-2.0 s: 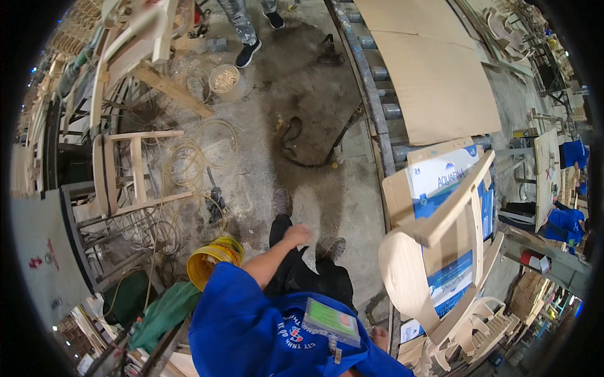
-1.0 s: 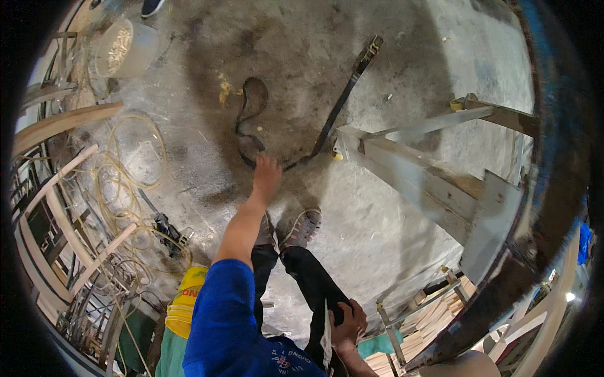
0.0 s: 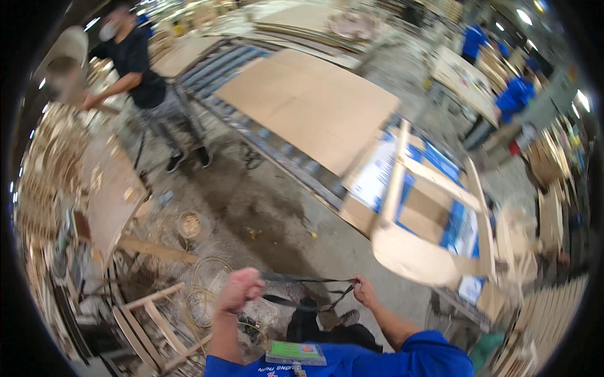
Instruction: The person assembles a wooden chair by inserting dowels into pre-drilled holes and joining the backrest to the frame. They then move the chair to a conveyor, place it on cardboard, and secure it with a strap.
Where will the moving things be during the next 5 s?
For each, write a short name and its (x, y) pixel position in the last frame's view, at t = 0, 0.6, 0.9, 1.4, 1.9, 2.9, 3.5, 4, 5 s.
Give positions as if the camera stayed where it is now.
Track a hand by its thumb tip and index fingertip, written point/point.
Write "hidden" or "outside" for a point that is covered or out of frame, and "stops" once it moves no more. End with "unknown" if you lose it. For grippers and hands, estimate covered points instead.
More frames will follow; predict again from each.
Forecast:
black ratchet strap with metal buckle: (307, 280) (411, 318) (421, 303) (413, 284) (443, 279) (506, 262) (507, 262) (502, 248) (499, 258)
left hand: (255, 274)/(257, 282) (340, 284)/(329, 284) (356, 269)/(346, 265) (346, 252)/(340, 250) (351, 217)/(349, 220) (476, 204)/(473, 208) (337, 182)/(339, 183) (348, 187)/(349, 190) (389, 177)/(384, 188)
right hand: (354, 282)/(351, 279) (458, 334)/(455, 336) (459, 327)/(457, 333) (461, 305)/(461, 308) (475, 282)/(476, 288) (500, 277)/(499, 275) (524, 280)/(523, 274) (508, 267)/(512, 270) (492, 255)/(487, 257)

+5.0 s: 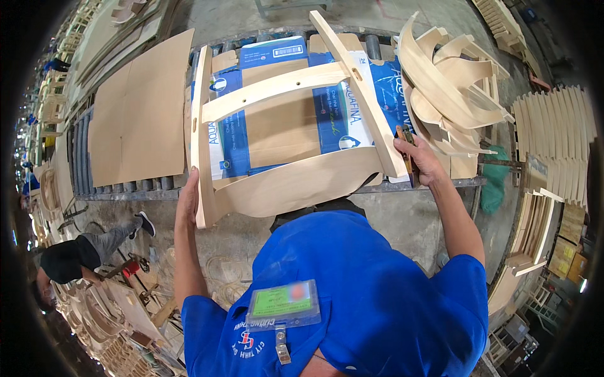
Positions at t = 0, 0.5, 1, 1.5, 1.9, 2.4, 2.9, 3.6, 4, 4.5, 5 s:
black ratchet strap with metal buckle: (406, 146) (408, 132) (386, 176) (424, 120) (425, 110) (215, 136) (323, 126) (293, 118) (243, 237) (239, 232) (381, 177)
light wooden chair backrest frame: (276, 92) (272, 84) (270, 68) (277, 52) (272, 50) (276, 34) (282, 83) (276, 92) stops
left hand: (191, 166)/(205, 165) (169, 145)/(183, 150) (154, 125)/(165, 142) (146, 112)/(156, 131) (140, 108)/(149, 128) (128, 96)/(133, 98) (179, 186)/(187, 180) (201, 200)/(209, 197) (210, 277)/(207, 272) (212, 266)/(210, 266) (170, 247)/(168, 249)
right hand: (395, 141)/(394, 140) (442, 112)/(440, 108) (413, 135)/(402, 133) (438, 101)/(420, 104) (440, 80)/(420, 87) (452, 41)/(444, 55) (444, 152)/(436, 148) (411, 156)/(412, 160) (435, 196)/(443, 205) (457, 217)/(468, 218) (471, 181)/(482, 181)

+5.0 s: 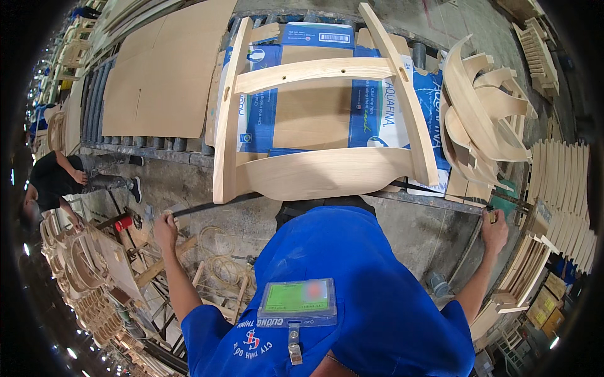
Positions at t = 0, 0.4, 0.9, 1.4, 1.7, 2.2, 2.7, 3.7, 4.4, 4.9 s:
black ratchet strap with metal buckle: (406, 186) (438, 187) (466, 160) (362, 169) (359, 161) (371, 160) (377, 160) (352, 166) (346, 166) (339, 170)
left hand: (171, 212)/(169, 214) (160, 195)/(156, 197) (189, 189)/(185, 192) (330, 159)/(344, 155) (335, 161)/(334, 159) (355, 161)/(352, 165) (366, 165)/(366, 168) (330, 168)/(327, 169) (334, 166)/(331, 172) (321, 175)/(319, 170)
right hand: (485, 210)/(495, 212) (514, 204)/(524, 203) (498, 157)/(506, 143) (378, 179)/(364, 155) (382, 161)/(365, 150) (383, 163)/(360, 144) (392, 148)/(387, 132) (361, 138)/(356, 138) (354, 141)/(352, 137) (346, 146)/(345, 141)

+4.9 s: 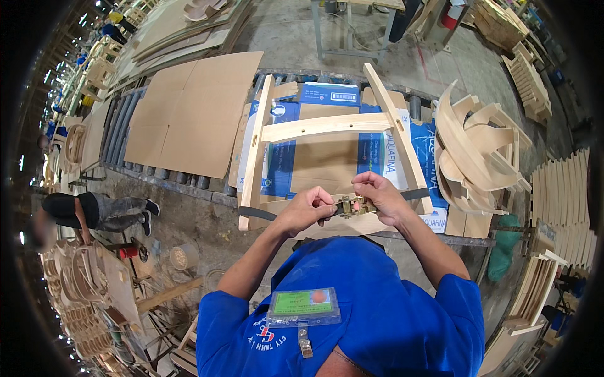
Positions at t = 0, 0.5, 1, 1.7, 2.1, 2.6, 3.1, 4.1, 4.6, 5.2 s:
black ratchet strap with metal buckle: (349, 205) (355, 210) (354, 209) (349, 212) (344, 214) (359, 210) (354, 212) (289, 213) (297, 210) (305, 216)
left hand: (335, 210)/(333, 207) (341, 214)/(338, 203) (344, 210)/(342, 199) (344, 212)/(344, 206) (341, 215)/(338, 204) (353, 229)/(351, 212) (345, 222)/(341, 219) (248, 234)/(242, 214) (266, 233)/(256, 214) (267, 235)/(265, 215)
right hand: (355, 186)/(354, 182) (359, 190)/(358, 186) (360, 190)/(359, 186) (356, 215)/(355, 197) (354, 219)/(351, 196) (359, 220)/(361, 194) (369, 212)/(369, 190) (349, 217)/(346, 209) (346, 211)/(342, 204) (341, 233)/(331, 219)

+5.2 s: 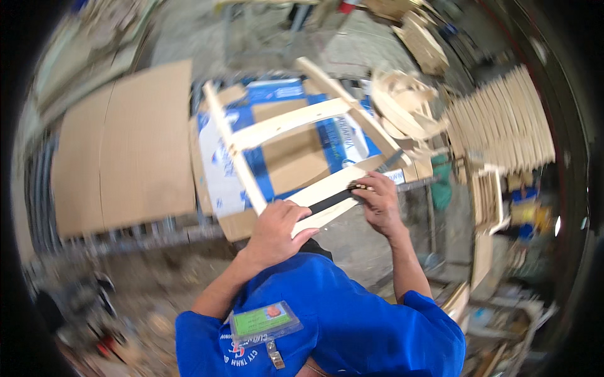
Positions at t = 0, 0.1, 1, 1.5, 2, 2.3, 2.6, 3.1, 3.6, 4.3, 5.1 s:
black ratchet strap with metal buckle: (338, 198) (349, 187) (335, 179) (339, 175) (351, 172) (360, 174) (352, 180) (349, 191) (341, 196) (347, 189) (342, 193)
left hand: (314, 233)/(305, 214) (338, 219)/(332, 203) (330, 192)/(324, 197) (330, 194)/(324, 200) (328, 193)/(323, 199) (325, 193)/(320, 198) (314, 195)/(311, 203) (333, 206)/(325, 208) (323, 213)/(313, 213) (316, 212)/(313, 212) (325, 214)/(320, 213)
right hand: (365, 201)/(357, 192) (356, 201)/(353, 194) (383, 164)/(367, 160) (365, 159)/(356, 158) (374, 160)/(369, 166) (389, 153)/(385, 161) (388, 155)/(384, 163) (356, 196)/(363, 190) (351, 178)/(353, 183) (328, 201)/(329, 203) (354, 178)/(352, 191)

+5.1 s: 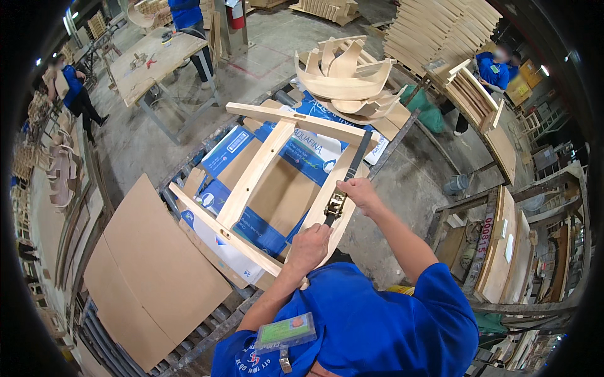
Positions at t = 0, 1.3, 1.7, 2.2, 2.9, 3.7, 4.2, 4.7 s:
black ratchet strap with metal buckle: (335, 205) (327, 209) (328, 206) (325, 214) (322, 217) (320, 213) (327, 208) (320, 214)
left hand: (331, 234)/(326, 236) (312, 261)/(308, 259) (311, 271)/(306, 263) (304, 273)/(301, 263) (301, 273)/(301, 265) (301, 270)/(300, 266) (303, 271)/(302, 268) (299, 273)/(289, 264)
right hand: (337, 183)/(343, 194) (325, 219)/(338, 224) (330, 176)/(339, 191) (315, 232)/(328, 236) (320, 206)/(336, 209) (320, 186)/(336, 193) (308, 230)/(312, 230) (326, 202)/(334, 199)

